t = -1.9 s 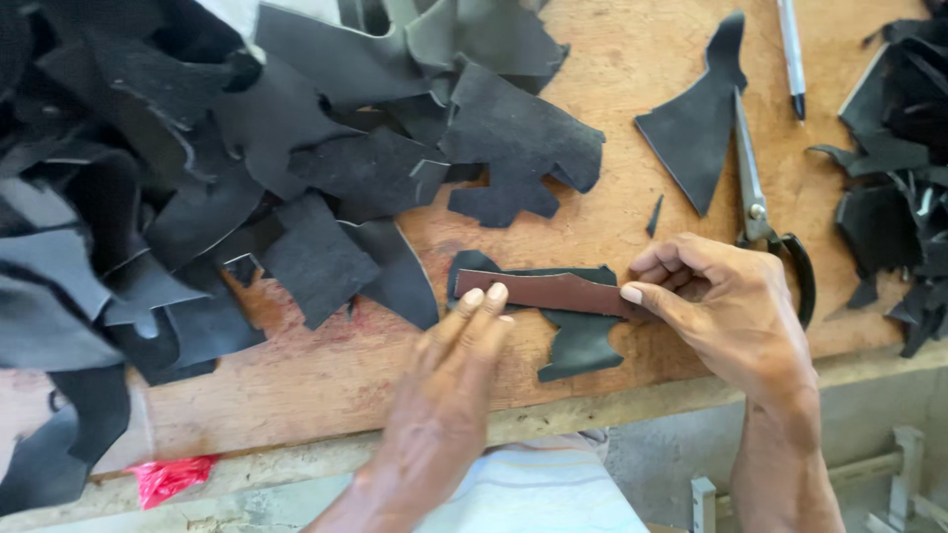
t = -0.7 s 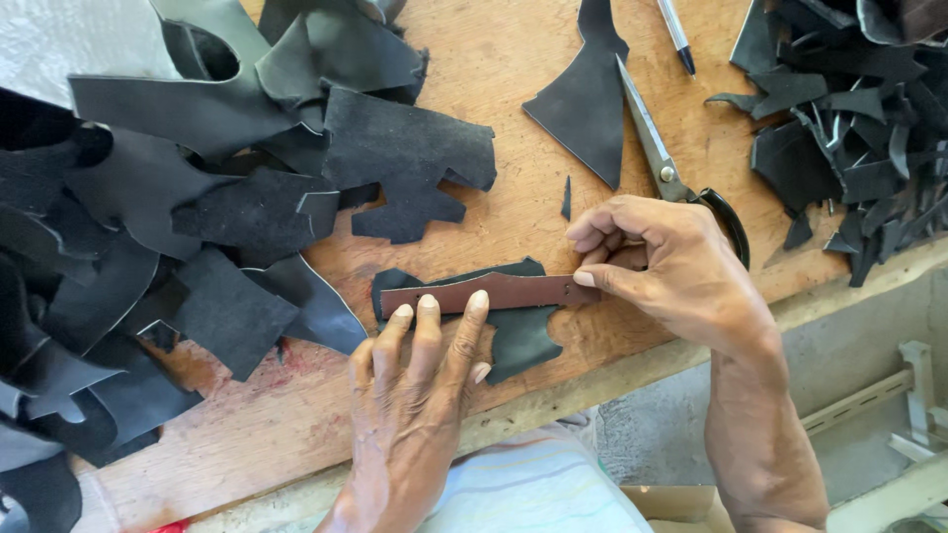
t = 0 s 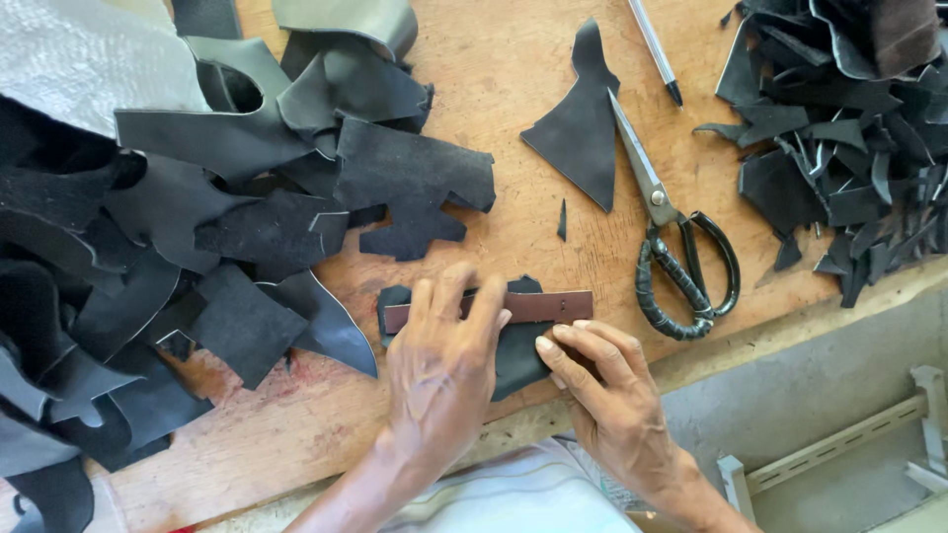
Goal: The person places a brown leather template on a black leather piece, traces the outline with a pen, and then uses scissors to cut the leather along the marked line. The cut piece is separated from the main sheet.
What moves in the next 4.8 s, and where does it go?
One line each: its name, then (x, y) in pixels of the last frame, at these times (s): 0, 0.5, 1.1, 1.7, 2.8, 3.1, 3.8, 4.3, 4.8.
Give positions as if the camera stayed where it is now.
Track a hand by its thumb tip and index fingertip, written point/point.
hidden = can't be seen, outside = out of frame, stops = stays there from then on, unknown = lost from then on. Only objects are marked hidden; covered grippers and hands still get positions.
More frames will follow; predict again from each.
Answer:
brown leather template strip: (492, 309) (502, 309) (493, 311) (504, 316) (432, 343) (457, 343) (466, 341) stops
irregular black leather piece with rounded tab: (504, 338) (512, 337) (505, 340) (514, 353) (446, 361) hidden hidden hidden hidden
folded dark brown leather scrap: (904, 33) (904, 33) (904, 33) (904, 33) (904, 33) (904, 33) outside outside outside
left hand: (502, 319)/(495, 293) (509, 308)/(496, 286) (505, 326)/(498, 288) (506, 315)/(500, 296) (424, 336)/(420, 318) (427, 321)/(418, 309) (429, 317)/(419, 307) (432, 317)/(421, 308) (437, 314)/(425, 307)
right hand: (557, 373)/(545, 341) (511, 395)/(511, 355) (494, 395)/(498, 348) (592, 292)/(597, 267) (702, 236)/(744, 197) (811, 150)/outside (810, 126)/(855, 75) (821, 148)/(840, 101) (799, 79)/(782, 69)

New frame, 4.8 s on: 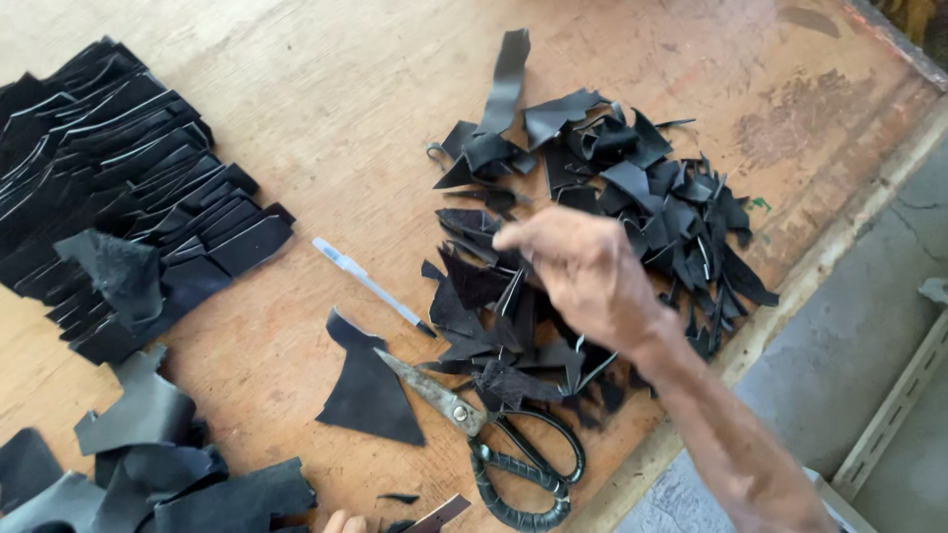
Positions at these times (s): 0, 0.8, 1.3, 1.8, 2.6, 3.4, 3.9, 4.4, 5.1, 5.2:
brown leather template strip: (432, 520) (425, 515) (429, 518) (416, 518) (402, 529) (418, 526) (420, 531) (424, 524) (419, 522) (412, 520)
irregular black leather piece with rounded tab: hidden hidden hidden hidden outside outside outside outside outside (425, 532)
triangular black suede scrap: (474, 281) (474, 281) (474, 281) (474, 281) (474, 281) (474, 281) (474, 281) (474, 281) (554, 258) (559, 260)
left hand: (387, 512)/(372, 512) (381, 510)/(365, 512) (382, 511)/(366, 515) (377, 509)/(362, 513) (378, 525)/(359, 530) outside/(381, 516) outside/(385, 522) (390, 508)/(374, 514) (390, 511)/(373, 510) (392, 522)/(372, 516)
right hand: (524, 243)/(507, 242) (566, 155)/(552, 144) (641, 228)/(631, 202) (598, 265)/(626, 226) (547, 405)/(536, 360) (584, 220)/(571, 203) (572, 201)/(576, 149) (462, 309)/(451, 245) (599, 228)/(580, 212) (599, 230)/(583, 212)

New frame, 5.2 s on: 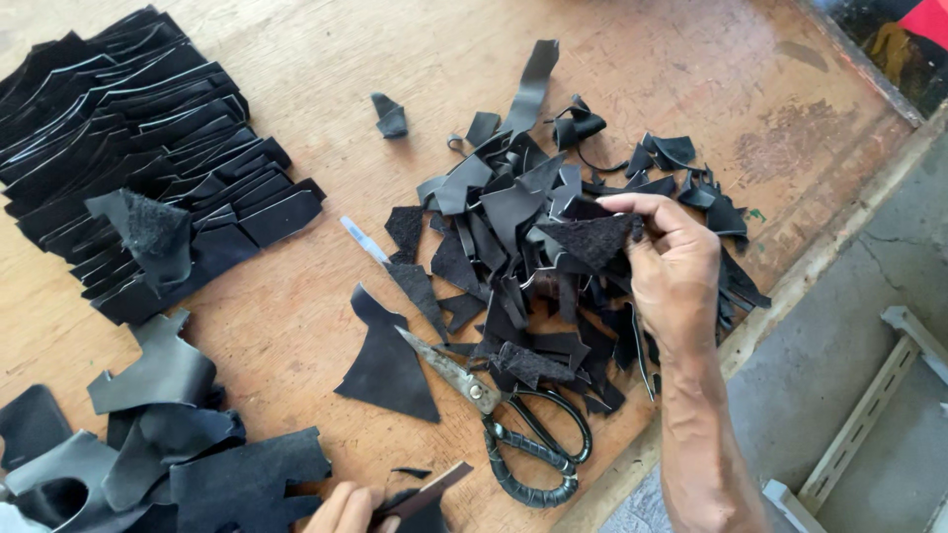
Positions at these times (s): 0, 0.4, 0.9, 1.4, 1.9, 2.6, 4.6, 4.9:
brown leather template strip: (409, 505) (389, 479) (393, 520) outside (369, 532) outside outside outside
irregular black leather piece with rounded tab: (421, 518) (408, 502) outside outside outside outside outside outside
long grey-black leather strip: hidden hidden hidden hidden hidden hidden (249, 298) (335, 338)
triangular black suede scrap: (591, 238) (579, 259) (486, 316) (486, 316) hidden hidden hidden hidden
left hand: (389, 506)/(369, 499) (367, 490)/(355, 477) outside/(351, 521) outside outside outside outside outside
right hand: (619, 221)/(606, 203) (612, 217)/(605, 190) (580, 276)/(571, 219) (593, 230)/(589, 192) (522, 253)/(518, 234) (515, 331)/(502, 294) (229, 299)/(186, 292) (333, 352)/(315, 324)

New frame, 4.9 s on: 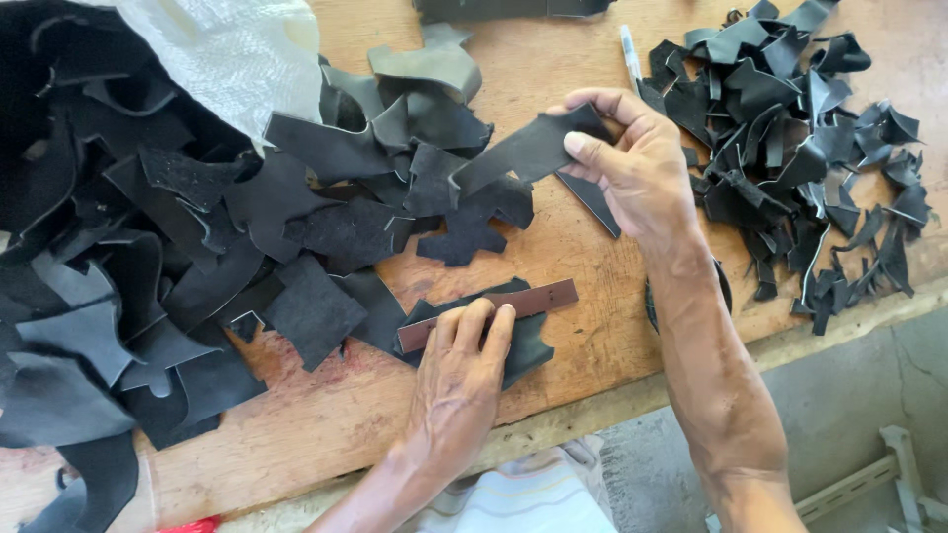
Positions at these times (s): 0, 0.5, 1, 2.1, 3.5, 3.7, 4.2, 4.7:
small notched black leather piece: (461, 240) (461, 240) (461, 240) hidden hidden (533, 249) (487, 176) (627, 325)
long grey-black leather strip: (530, 150) (524, 161) (378, 116) stops
wide black suede piece: (467, 188) (467, 188) (467, 188) (503, 195) (507, 207) (436, 190) stops
left hand: (482, 364)/(506, 305) (491, 395)/(510, 326) (494, 401)/(511, 327) (496, 401)/(512, 326) (488, 327)/(483, 277) (491, 329)/(487, 286) (502, 321)/(498, 288) (500, 320)/(519, 293)
right hand: (572, 136)/(574, 103) (572, 142)/(584, 132) (460, 202)/(488, 116) (488, 230)/(501, 220) (522, 219)/(515, 140) (549, 258)/(535, 231) (506, 175)/(501, 145) (632, 300)/(624, 285)

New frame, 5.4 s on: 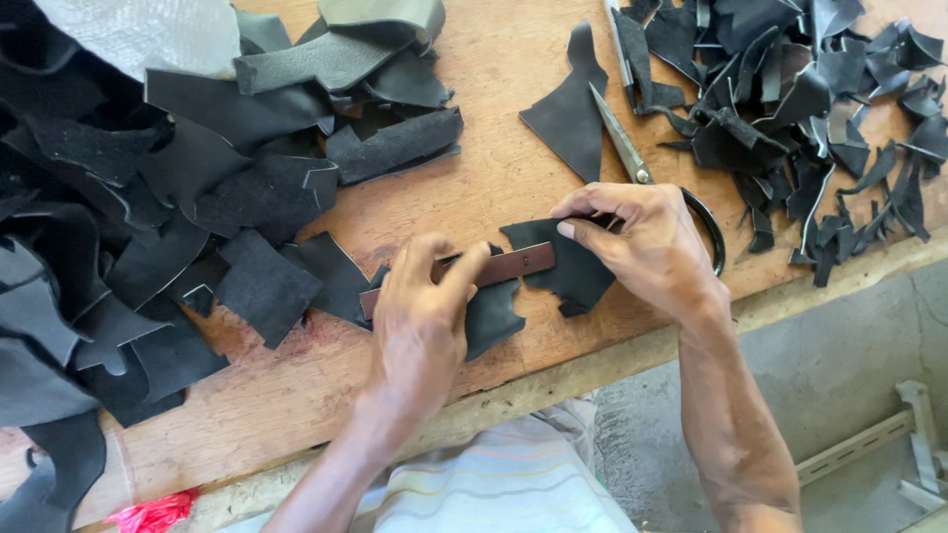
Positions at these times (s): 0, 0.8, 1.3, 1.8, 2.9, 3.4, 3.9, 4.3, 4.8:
brown leather template strip: (462, 277) (461, 279) (503, 265) (465, 276) (452, 276) (453, 274) (458, 274) stops
small notched black leather piece: (566, 262) (561, 264) (549, 241) stops
square black suede piece: (265, 287) (265, 287) (263, 289) (182, 304) stops
pointed curved black leather piece: (335, 277) (335, 277) (332, 293) (246, 322) stops
left hand: (465, 294)/(481, 247) (507, 353)/(495, 289) (507, 372)/(506, 328) (517, 351)/(499, 286) (399, 298)/(385, 282) (405, 288)/(381, 257) (429, 367)/(407, 318) (438, 375)/(412, 322) (440, 380)/(409, 324)
right hand: (562, 229)/(559, 210) (572, 232)/(572, 200) (333, 264)/(333, 221) (481, 242)/(451, 206) (501, 314)/(458, 271) (502, 314)/(461, 273) (478, 294)/(464, 275) stops

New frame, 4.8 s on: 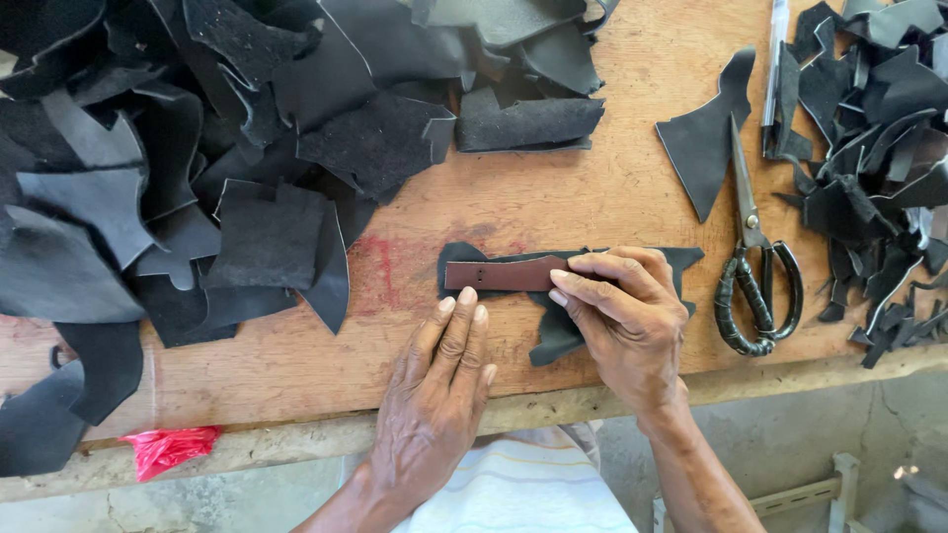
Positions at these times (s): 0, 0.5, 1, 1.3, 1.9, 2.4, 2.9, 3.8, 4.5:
brown leather template strip: (544, 272) (542, 274) (543, 271) (541, 273) (539, 274) (535, 273) (536, 274) (531, 279) (523, 284)
left hand: (490, 372)/(476, 309) (491, 372)/(477, 308) (491, 370)/(474, 308) (489, 369)/(474, 305) (487, 368)/(470, 306) (490, 366)/(469, 304) (499, 359)/(484, 291) (545, 351)/(537, 283) (547, 366)/(544, 296)
right hand: (555, 295)/(558, 274) (553, 295)/(556, 274) (553, 295)/(554, 272) (552, 294)/(556, 274) (552, 294)/(560, 273) (549, 294)/(557, 271) (558, 293)/(561, 270) (758, 266)/(773, 244) (781, 288)/(815, 238)

